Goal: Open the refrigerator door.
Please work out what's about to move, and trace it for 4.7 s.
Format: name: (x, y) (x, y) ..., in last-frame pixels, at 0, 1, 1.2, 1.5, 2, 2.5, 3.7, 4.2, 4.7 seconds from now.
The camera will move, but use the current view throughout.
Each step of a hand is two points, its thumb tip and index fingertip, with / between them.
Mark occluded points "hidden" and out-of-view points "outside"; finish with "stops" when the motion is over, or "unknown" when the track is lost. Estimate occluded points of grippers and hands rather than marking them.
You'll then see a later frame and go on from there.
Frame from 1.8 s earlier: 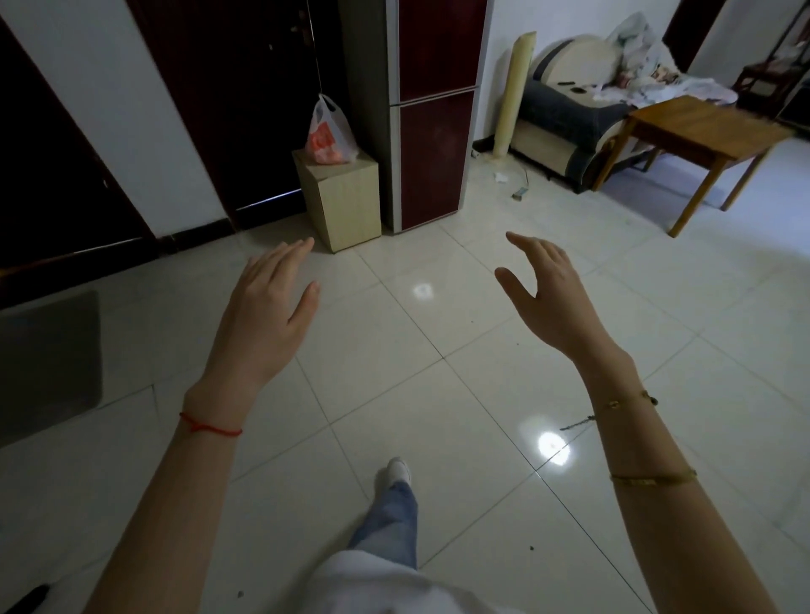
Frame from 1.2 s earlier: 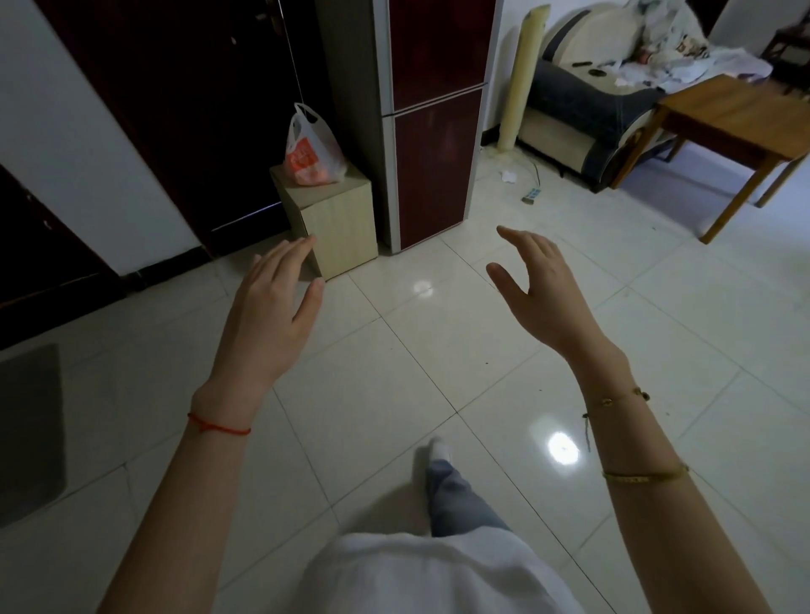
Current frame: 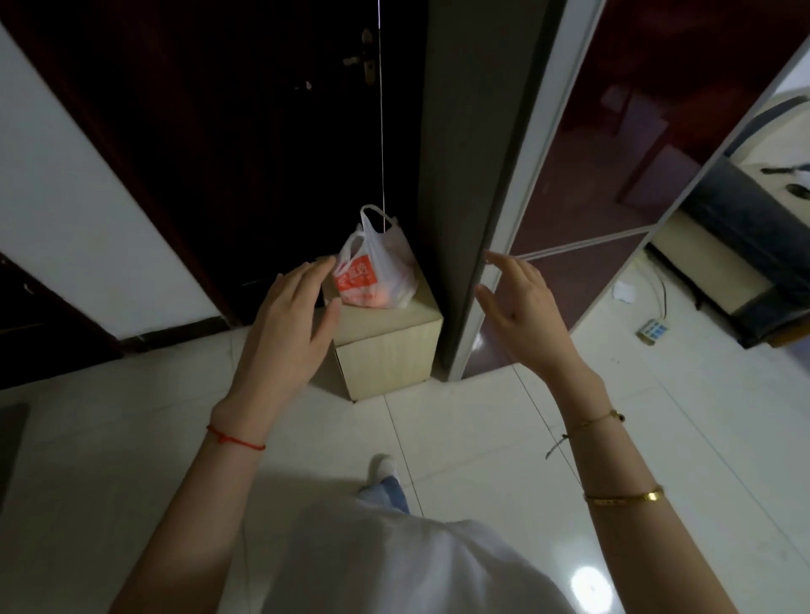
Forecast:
dark red upper refrigerator door: (639, 114) (639, 114) (639, 114) (639, 114) (719, 21) (746, 56) outside outside outside
left hand: (337, 300)/(330, 258) (493, 128)/(494, 97) (527, 105)/(520, 83) (543, 96)/(533, 81) (543, 85)/(537, 88) (599, 116)/(602, 84) outside outside outside
right hand: (477, 286)/(485, 252) (539, 98)/(556, 63) (553, 46)/outside (562, 15)/outside (567, 19)/outside (657, 51)/outside outside outside outside

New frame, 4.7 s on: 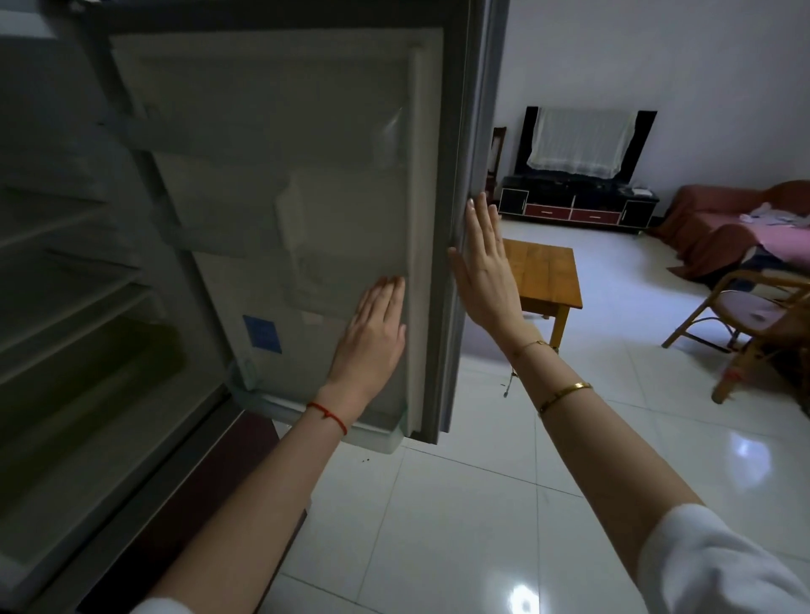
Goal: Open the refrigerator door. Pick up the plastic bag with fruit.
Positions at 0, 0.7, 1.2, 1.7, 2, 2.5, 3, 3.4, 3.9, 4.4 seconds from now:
dark red upper refrigerator door: (304, 222) (298, 199) (290, 198) (290, 210) (260, 357) stops
left hand: (402, 319)/(395, 272) (423, 269)/(423, 239) (430, 248)/(427, 222) (424, 245)/(408, 215) (398, 281)/(375, 251) (332, 437)/(293, 409) outside outside outside outside
right hand: (454, 245)/(473, 207) (457, 204)/(474, 173) (449, 189)/(461, 160) (448, 200)/(456, 165) (428, 240)/(419, 210) (370, 347)/(341, 317) (222, 538)/(184, 504) outside outside outside

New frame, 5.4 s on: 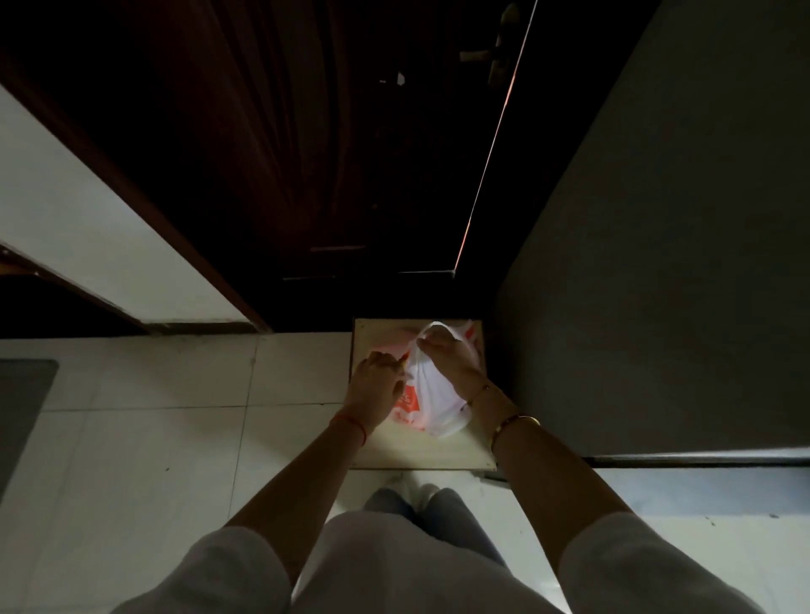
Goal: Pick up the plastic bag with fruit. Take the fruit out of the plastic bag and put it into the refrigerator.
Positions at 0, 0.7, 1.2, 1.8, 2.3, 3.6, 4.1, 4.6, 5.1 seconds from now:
white plastic bag with red print: (428, 386) (434, 419) (525, 539) outside outside outside outside outside outside
yellow round fruit: hidden (426, 442) outside outside outside outside outside outside outside
orange: hidden (445, 467) outside hidden hidden outside outside outside outside
left hand: (403, 377)/(403, 370) (425, 361)/(430, 349) (566, 561)/(571, 531) outside outside outside outside outside outside
right hand: (420, 345)/(421, 349) (510, 377)/(505, 372) (715, 562)/(680, 544) outside outside outside outside outside/(790, 468) outside

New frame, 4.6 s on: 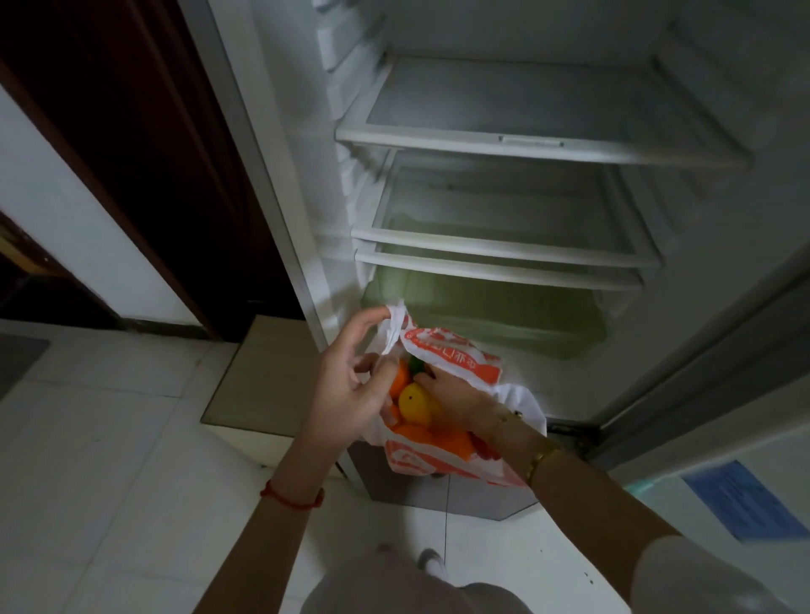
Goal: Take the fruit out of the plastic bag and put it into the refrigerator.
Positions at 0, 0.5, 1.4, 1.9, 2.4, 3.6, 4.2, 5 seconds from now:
white plastic bag with red print: (449, 408) (453, 411) (444, 391) (442, 401) (443, 401) (451, 399) (449, 406) (450, 415)
yellow round fruit: (416, 403) (436, 340) (398, 71) (383, 75) stops
orange: (451, 439) (448, 434) (449, 422) (443, 427) (443, 448) (476, 62) (457, 85) (457, 85)
orange: (415, 434) hidden hidden hidden (405, 426) hidden (450, 434) (442, 442)
orange: hidden hidden hidden hidden (381, 405) hidden hidden (385, 424)
left hand: (391, 354)/(395, 314) (382, 322)/(382, 281) (379, 302)/(387, 262) (373, 317)/(381, 274) (370, 348)/(382, 301) (392, 296)/(399, 253) (383, 326)/(391, 279) (379, 373)/(389, 324)
right hand: (421, 388)/(410, 374) (442, 371)/(448, 317) (382, 97)/(425, 52) (442, 195)/(449, 213) (390, 420)/(393, 406) (453, 109)/(495, 16) (478, 135)/(496, 123) (449, 448)/(436, 429)

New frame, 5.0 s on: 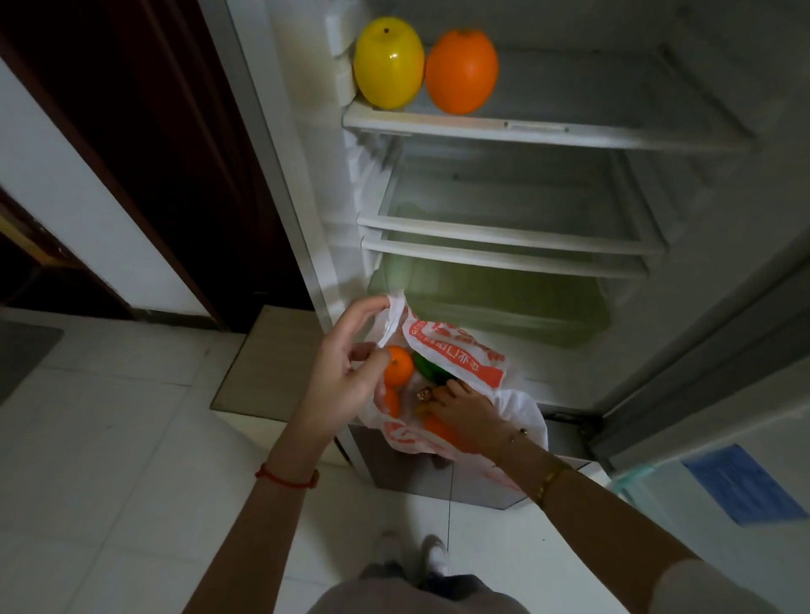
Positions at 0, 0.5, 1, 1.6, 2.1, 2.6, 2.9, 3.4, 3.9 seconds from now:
white plastic bag with red print: (453, 395) (456, 393) (451, 389) (454, 374) (456, 373) (455, 383) (454, 385) (440, 397) (421, 381)
orange: (445, 428) (430, 396) (482, 257) (559, 63) (556, 77) (557, 76) (549, 73) stops
small tangerine: (396, 367) (399, 363) (406, 358) (412, 348) (411, 350) (406, 357) (401, 363) (394, 362) (389, 366)
orange: (390, 403) hidden hidden hidden hidden hidden hidden (382, 394) (370, 386)
left hand: (384, 353)/(395, 306) (390, 332)/(397, 287) (399, 290)/(408, 246) (408, 274)/(421, 234) (405, 277)/(413, 235) (398, 287)/(403, 245) (386, 298)/(396, 256) (363, 334)/(375, 284) (357, 338)/(369, 293)
right hand: (452, 433)/(440, 415) (427, 413)/(431, 378) (485, 276)/(491, 230) (537, 81)/(592, 39) (535, 88)/(608, 28) (538, 104)/(610, 41) (519, 140)/(537, 127) (401, 380)/(387, 341) (398, 373)/(389, 345)

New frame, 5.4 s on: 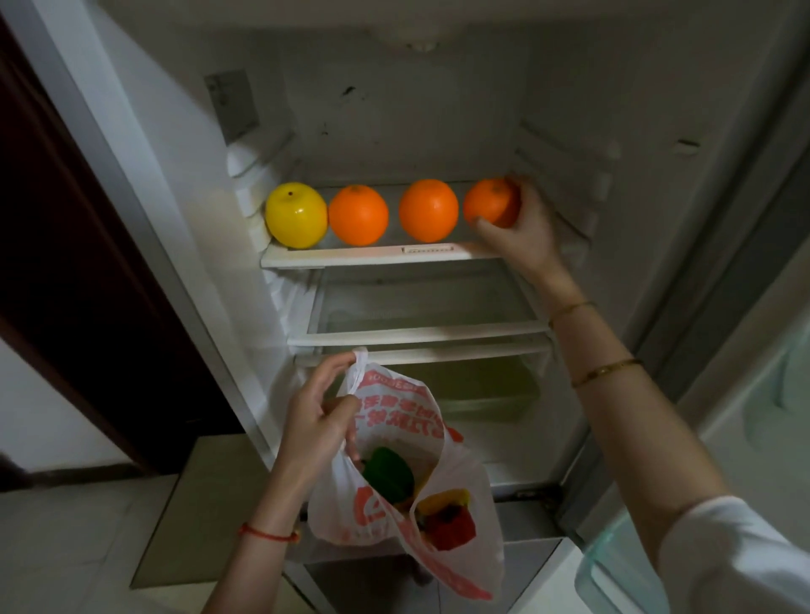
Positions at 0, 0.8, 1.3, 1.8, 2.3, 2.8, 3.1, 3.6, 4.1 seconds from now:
white plastic bag with red print: (408, 475) (399, 493) (384, 485) (381, 482) (393, 492) (409, 477) (418, 477) (414, 474) (404, 484)
orange: hidden (347, 504) (342, 516) (334, 493) (400, 392) (531, 219) (549, 197) (542, 205) (547, 211)
left hand: (355, 398)/(359, 357) (315, 434)/(324, 382) (294, 466)/(303, 413) (292, 458)/(304, 404) (341, 408)/(349, 360) (380, 379)/(386, 337) (384, 374)/(388, 334) (380, 377)/(387, 336) (356, 403)/(363, 357)
right hand: (474, 221)/(498, 186) (361, 434)/(355, 434) (341, 522)/(336, 480) (326, 513)/(328, 470) (407, 416)/(408, 362) (505, 227)/(555, 196) (516, 202)/(580, 188) (510, 209)/(573, 196) (515, 268)/(550, 253)

